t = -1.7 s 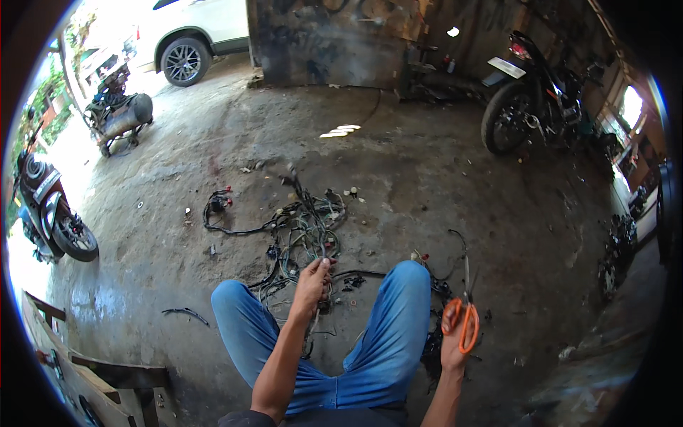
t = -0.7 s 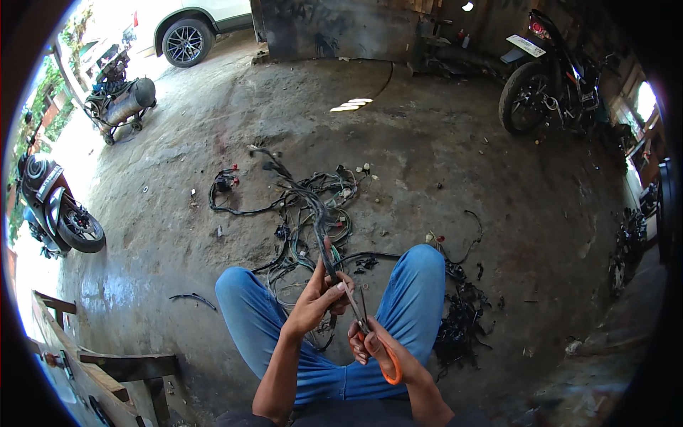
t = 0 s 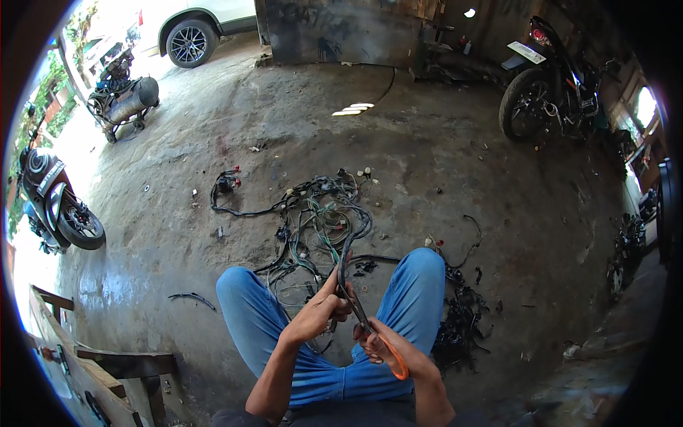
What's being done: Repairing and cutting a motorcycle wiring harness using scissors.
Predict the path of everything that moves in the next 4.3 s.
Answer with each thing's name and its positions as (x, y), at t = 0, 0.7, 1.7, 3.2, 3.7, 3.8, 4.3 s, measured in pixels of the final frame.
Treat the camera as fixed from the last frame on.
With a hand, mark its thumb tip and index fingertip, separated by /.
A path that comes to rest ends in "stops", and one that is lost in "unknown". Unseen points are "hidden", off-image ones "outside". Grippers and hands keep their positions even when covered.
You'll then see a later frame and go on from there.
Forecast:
orange-handled scissors: (374, 335) (373, 334) (375, 335) (385, 333) (378, 333) (379, 331) (413, 292)
left hand: (343, 305)/(345, 259) (358, 305)/(348, 263) (366, 291)/(365, 267) (376, 303)/(371, 293) (374, 299)/(365, 296) (372, 295)/(366, 294) (345, 269)/(357, 257)
right hand: (366, 332)/(355, 338) (377, 334)/(355, 336) (388, 323)/(358, 330) (400, 322)/(365, 332) (389, 326)/(364, 331) (386, 325)/(364, 329) (416, 288)/(393, 286)

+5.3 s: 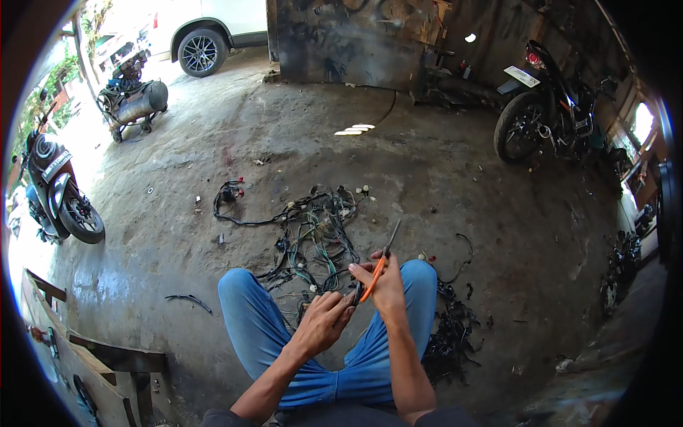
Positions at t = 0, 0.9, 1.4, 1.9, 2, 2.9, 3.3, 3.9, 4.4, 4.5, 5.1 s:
orange-handled scissors: (379, 267) (383, 255) (371, 248) (376, 238) (386, 254) (366, 327) (367, 325) (361, 332) (359, 337) (359, 339) (364, 332)
left hand: (352, 311)/(356, 296) (340, 291)/(347, 297) (328, 279)/(351, 296) (344, 282)/(350, 261) (337, 277)/(347, 257) (352, 288)/(346, 260) (355, 287)/(350, 260) (345, 288)/(345, 263) (345, 286)/(347, 266) (333, 278)/(345, 278) (340, 282)/(345, 260)
right hand: (354, 266)/(373, 258) (368, 252)/(377, 242) (358, 243)/(362, 232) (359, 239)/(366, 231) (371, 252)/(372, 246) (365, 321)/(348, 322) (361, 319)/(352, 319) (347, 330)/(349, 323) (343, 336)/(356, 324) (344, 342)/(348, 333) (355, 327)/(342, 325)

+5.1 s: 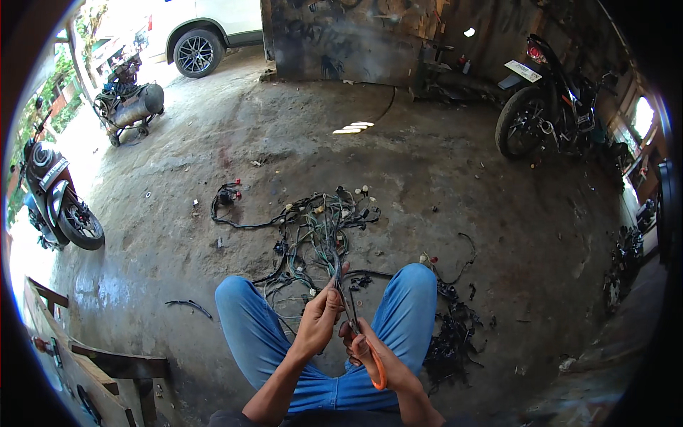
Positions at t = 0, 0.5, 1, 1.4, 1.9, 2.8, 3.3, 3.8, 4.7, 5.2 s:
orange-handled scissors: (362, 342) (367, 339) (368, 339) (367, 339) (376, 344) (366, 345) (379, 353) (373, 350) (372, 345) (397, 333)
left hand: (336, 291)/(341, 268) (353, 302)/(343, 270) (355, 303)/(346, 271) (358, 300)/(360, 280) (366, 304)/(371, 278) (356, 302)/(360, 275) (351, 309)/(362, 276) (361, 309)/(365, 279) (358, 308)/(360, 278) (359, 323)/(371, 292)
right hand: (352, 338)/(340, 335) (379, 322)/(350, 339) (383, 318)/(351, 335) (385, 332)/(351, 338) (399, 330)/(357, 345) (374, 336)/(350, 343) (391, 341)/(364, 357) (375, 348)/(358, 351) (390, 326)/(357, 343) (418, 319)/(379, 333)

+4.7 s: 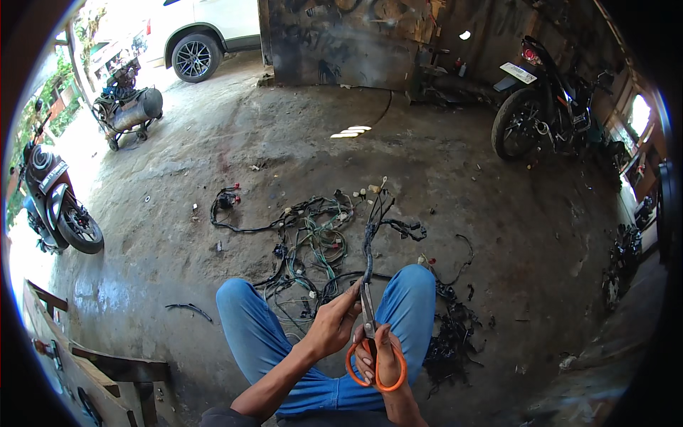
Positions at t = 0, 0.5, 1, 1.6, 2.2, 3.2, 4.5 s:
orange-handled scissors: (372, 344) (396, 332) (382, 322) (374, 310) hidden hidden hidden
left hand: (358, 308)/(359, 279) (359, 323)/(370, 292) (343, 298)/(346, 271) (329, 275)/(324, 249) (333, 276)/(336, 234) (331, 273)/(326, 226) (331, 255)/(328, 235)
right hand: (389, 325)/(357, 342) (417, 318)/(379, 332) (354, 316)/(370, 304) (350, 298)/(360, 280) (425, 361)/(428, 359) (447, 254)/(452, 238) (336, 280)/(331, 290)

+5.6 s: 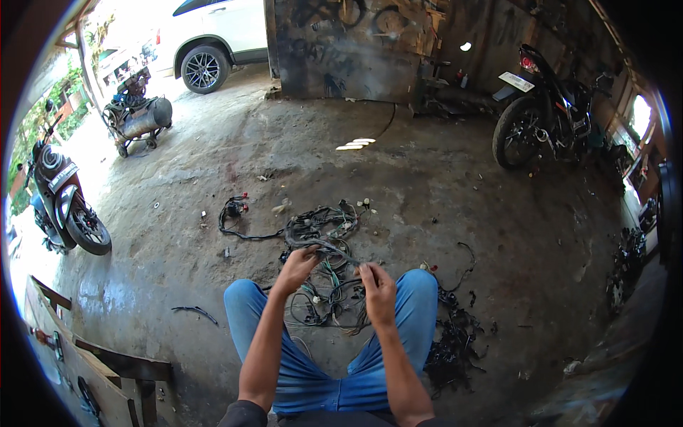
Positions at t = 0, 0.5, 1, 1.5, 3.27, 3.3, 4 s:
small scrap of black tape: hidden hidden hidden hidden (479, 269) (491, 277) hidden
left hand: (317, 258)/(318, 245) (321, 262)/(316, 242) (319, 256)/(333, 263) (312, 259)/(324, 270) (316, 250)/(327, 239) (315, 251)/(327, 238) (321, 263)/(319, 260)
right hand: (359, 267)/(356, 271) (346, 217)/(348, 218) (343, 247)/(352, 234) (333, 259)/(329, 254) (459, 278)/(454, 267) (479, 284)/(474, 274) (423, 314)/(428, 300)

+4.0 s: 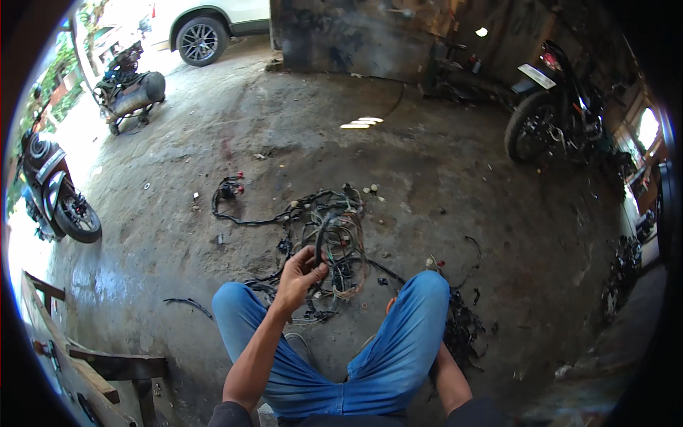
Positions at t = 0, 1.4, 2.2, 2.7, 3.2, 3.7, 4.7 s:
orange-handled scissors: (391, 305) (455, 308) (425, 395) (383, 380) (383, 371) (391, 369) (410, 381)
motorcycle wiring harness: (323, 239) (328, 253) (330, 252) stops
left hand: (328, 265)/(325, 260) (307, 268)/(325, 256) (329, 264)/(349, 246) (340, 282)/(359, 262) (348, 284)/(363, 281) (354, 290)/(365, 291) (370, 312)/(350, 298)
right hand: (426, 308)/(432, 294) (453, 293)/(451, 291) (401, 368)/(382, 335) (374, 348)/(350, 339) (363, 345)/(352, 335) (369, 338)/(358, 330) (387, 340)/(370, 349)

